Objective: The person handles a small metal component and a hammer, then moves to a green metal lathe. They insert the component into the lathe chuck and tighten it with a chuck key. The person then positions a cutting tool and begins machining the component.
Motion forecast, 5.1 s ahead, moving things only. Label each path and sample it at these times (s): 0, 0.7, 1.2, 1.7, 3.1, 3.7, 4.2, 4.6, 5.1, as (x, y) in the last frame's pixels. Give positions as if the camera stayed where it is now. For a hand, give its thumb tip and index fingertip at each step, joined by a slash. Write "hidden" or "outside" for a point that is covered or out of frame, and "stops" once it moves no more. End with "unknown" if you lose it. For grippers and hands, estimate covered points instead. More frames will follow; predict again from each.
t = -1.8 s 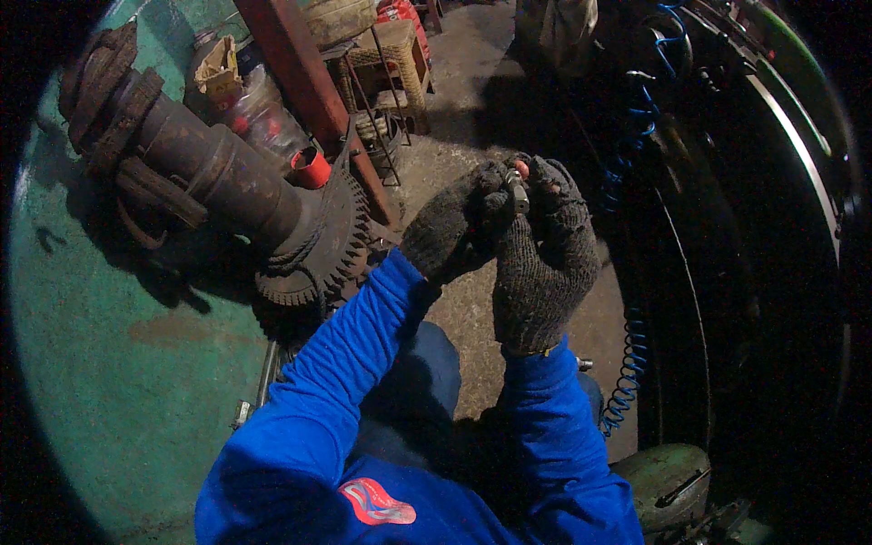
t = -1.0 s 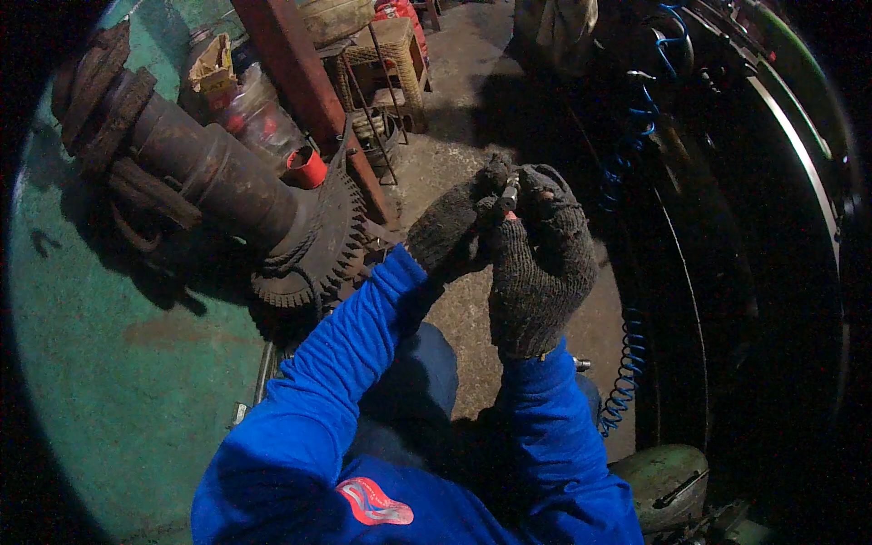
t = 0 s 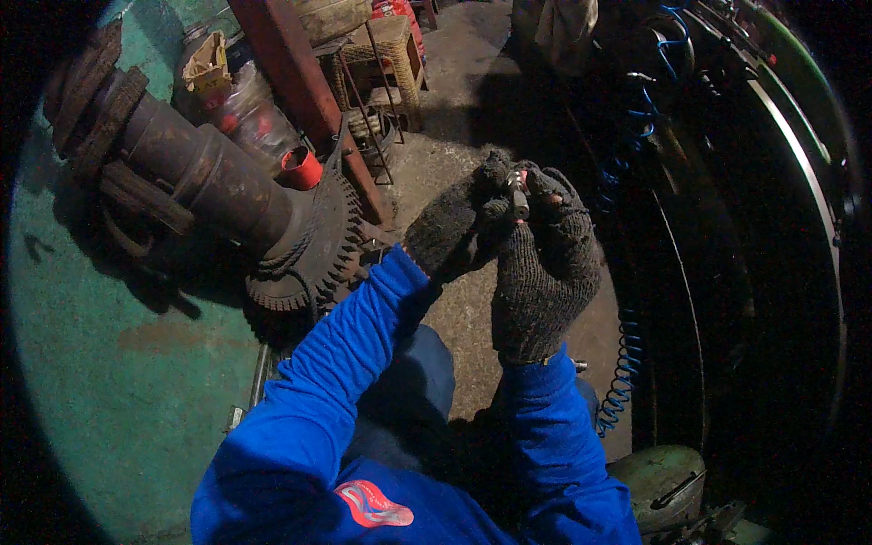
small metal rod component: (518, 198) (515, 203) (519, 205) (514, 202) (515, 207) (515, 203) (533, 203) (534, 206) (508, 206)
left hand: (512, 216)/(523, 203) (498, 194)/(510, 169) (510, 220)/(527, 205) (505, 218)/(517, 175) (504, 226)/(520, 182) (508, 202)/(524, 165) (498, 168)/(527, 165) (487, 173)/(517, 158) (496, 198)/(507, 151)
right hand: (510, 216)/(537, 174) (503, 217)/(525, 176) (508, 214)/(527, 182) (500, 215)/(531, 177) (504, 221)/(534, 179) (502, 210)/(519, 181) (515, 210)/(542, 188) (510, 216)/(541, 192) (485, 225)/(525, 179)

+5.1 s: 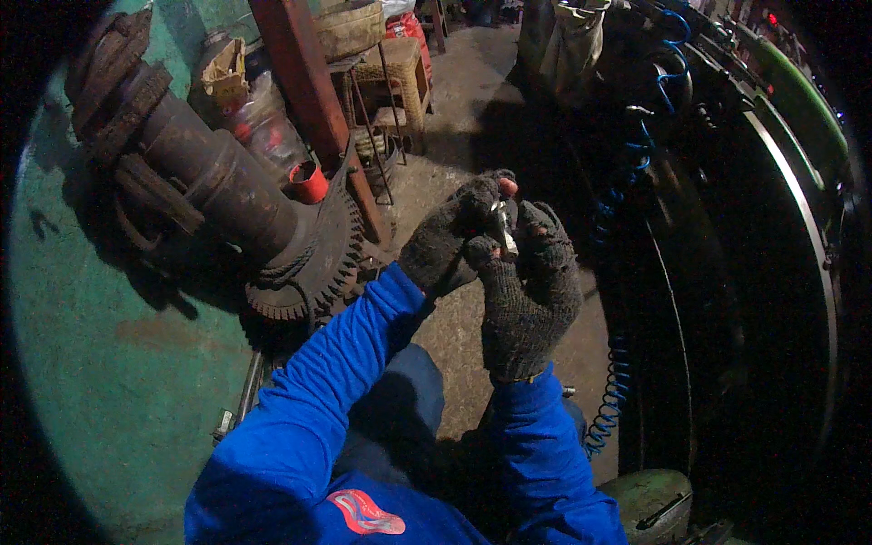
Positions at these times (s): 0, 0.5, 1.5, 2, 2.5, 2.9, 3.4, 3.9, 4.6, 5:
left hand: (494, 224)/(507, 180) (485, 202)/(506, 189) (480, 220)/(501, 194) (485, 212)/(503, 197) (486, 195)/(506, 197) (473, 196)/(500, 185) (472, 176)/(498, 173) (478, 182)/(500, 179) (474, 204)/(503, 195) (478, 204)/(505, 188)
right hand: (483, 249)/(523, 208) (486, 247)/(519, 202) (487, 243)/(520, 202) (484, 243)/(515, 201) (487, 245)/(523, 200) (484, 247)/(518, 202) (477, 254)/(517, 206) (477, 252)/(511, 203) (501, 235)/(524, 205) (493, 239)/(521, 198)

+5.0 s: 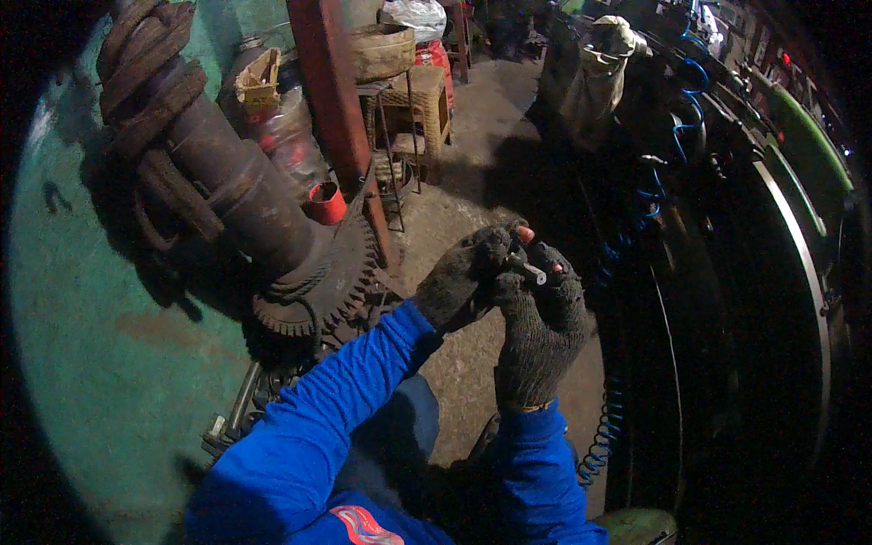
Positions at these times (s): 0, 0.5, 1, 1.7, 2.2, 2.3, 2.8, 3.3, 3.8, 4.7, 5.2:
small metal rod component: (527, 270) (517, 268) (517, 269) (516, 274) (518, 273) (522, 270) (522, 269) (502, 271) (509, 268) (502, 271) (486, 263)
left hand: (496, 246)/(522, 231) (503, 257)/(524, 226) (511, 283)/(527, 228) (507, 278)/(528, 226) (513, 276)/(531, 233) (514, 271)/(533, 235) (496, 229)/(520, 216) (482, 218)/(527, 205) (487, 229)/(527, 215) (485, 228)/(520, 211) (469, 226)/(504, 213)
right hand: (508, 282)/(538, 245) (499, 290)/(528, 246) (497, 289)/(528, 247) (502, 287)/(530, 248) (503, 290)/(533, 248) (502, 287)/(536, 243) (507, 282)/(528, 255) (482, 295)/(518, 248) (489, 291)/(527, 245) (484, 296)/(520, 247) (480, 293)/(515, 246)

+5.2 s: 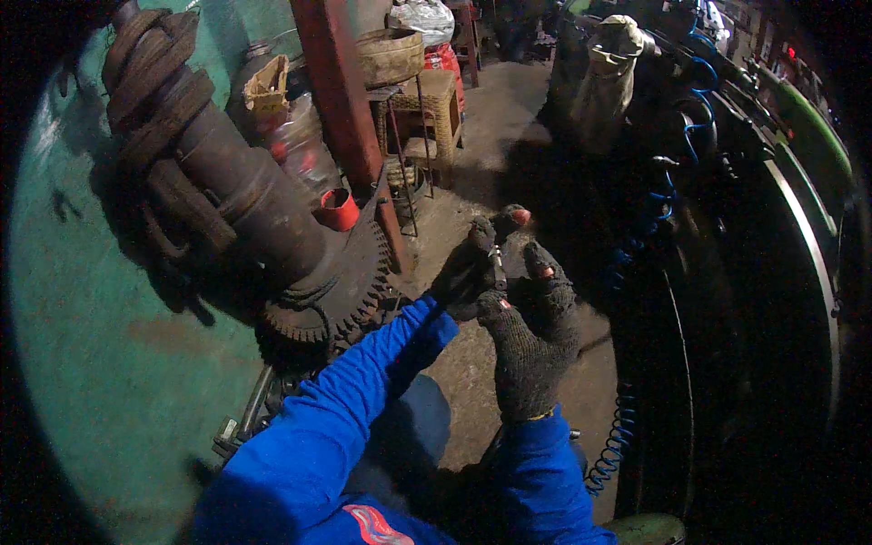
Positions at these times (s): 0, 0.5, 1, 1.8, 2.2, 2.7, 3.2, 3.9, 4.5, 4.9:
small metal rod component: (497, 270) (504, 270) (507, 279) (508, 272) (509, 275) (512, 277) (516, 277) (524, 283) (544, 278) (530, 274)
left hand: (481, 232)/(516, 218) (481, 228)/(521, 216) (485, 228)/(524, 216) (490, 238)/(526, 223) (491, 239)/(523, 219) (493, 238)/(531, 223) (491, 240)/(533, 222) (497, 231)/(534, 223) (501, 243)/(526, 220) (489, 232)/(520, 211)
right hand: (491, 300)/(526, 252) (487, 303)/(527, 251) (489, 298)/(526, 251) (488, 297)/(526, 247) (488, 294)/(524, 247) (495, 289)/(522, 248) (493, 290)/(525, 248) (507, 290)/(520, 262) (526, 280)/(541, 257) (505, 287)/(542, 243)

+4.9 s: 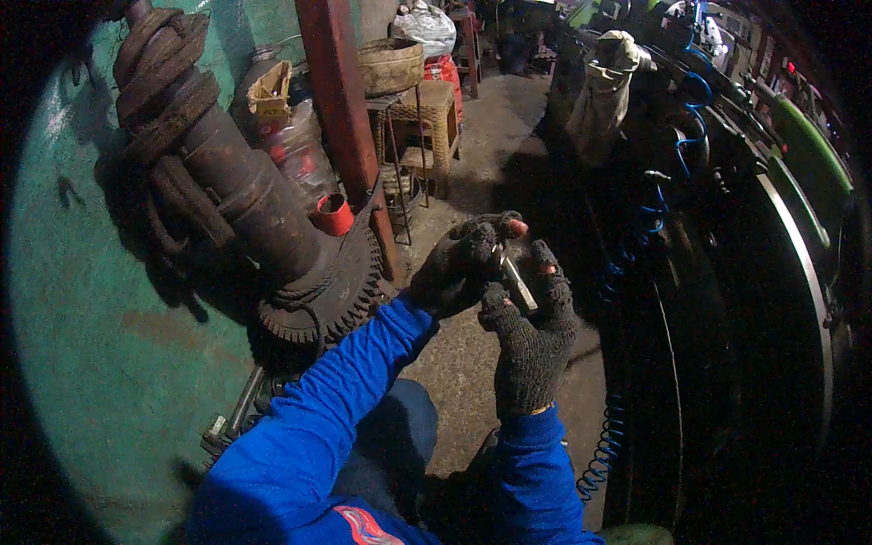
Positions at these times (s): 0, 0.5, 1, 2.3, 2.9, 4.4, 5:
small metal rod component: (516, 281) (514, 275) (566, 341) (528, 393) (527, 396) hidden (505, 367)
ball-peen hammer: hidden hidden (557, 431) (555, 408) (545, 405) (535, 407) (565, 423)
left hand: (478, 239)/(509, 221) (482, 239)/(512, 223) (547, 351)/(561, 329) (516, 401)/(513, 397) (517, 408)/(518, 401) (516, 404)/(515, 401) (511, 383)/(504, 381)
right hand: (492, 292)/(529, 251) (498, 294)/(526, 253) (579, 347)/(577, 334) (553, 410)/(555, 409) (541, 406)/(553, 396) (537, 407)/(548, 398) (551, 422)/(563, 415)

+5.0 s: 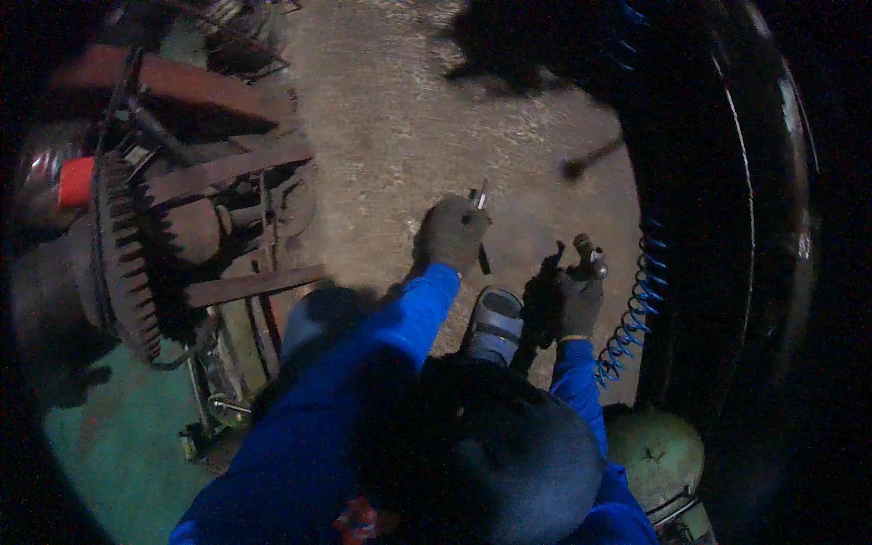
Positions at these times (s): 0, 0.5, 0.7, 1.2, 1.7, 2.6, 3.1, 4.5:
small metal rod component: (480, 196) (495, 191) (498, 170) (357, 219) (211, 357) (143, 432) hidden hidden
ball-peen hammer: (587, 264) (565, 255) (569, 239) (505, 229) (334, 353) (746, 387) hidden hidden
left hand: (492, 221)/(482, 217) (497, 212)/(483, 205) (492, 194)/(478, 186) (364, 251)/(358, 242) (218, 376)/(225, 374) (154, 481)/(153, 451) unknown
right hand: (566, 273)/(582, 257) (567, 232)/(562, 226) (564, 219)/(560, 208) (484, 194)/(480, 201) (303, 327)/(302, 330) (756, 400)/(747, 406) unknown

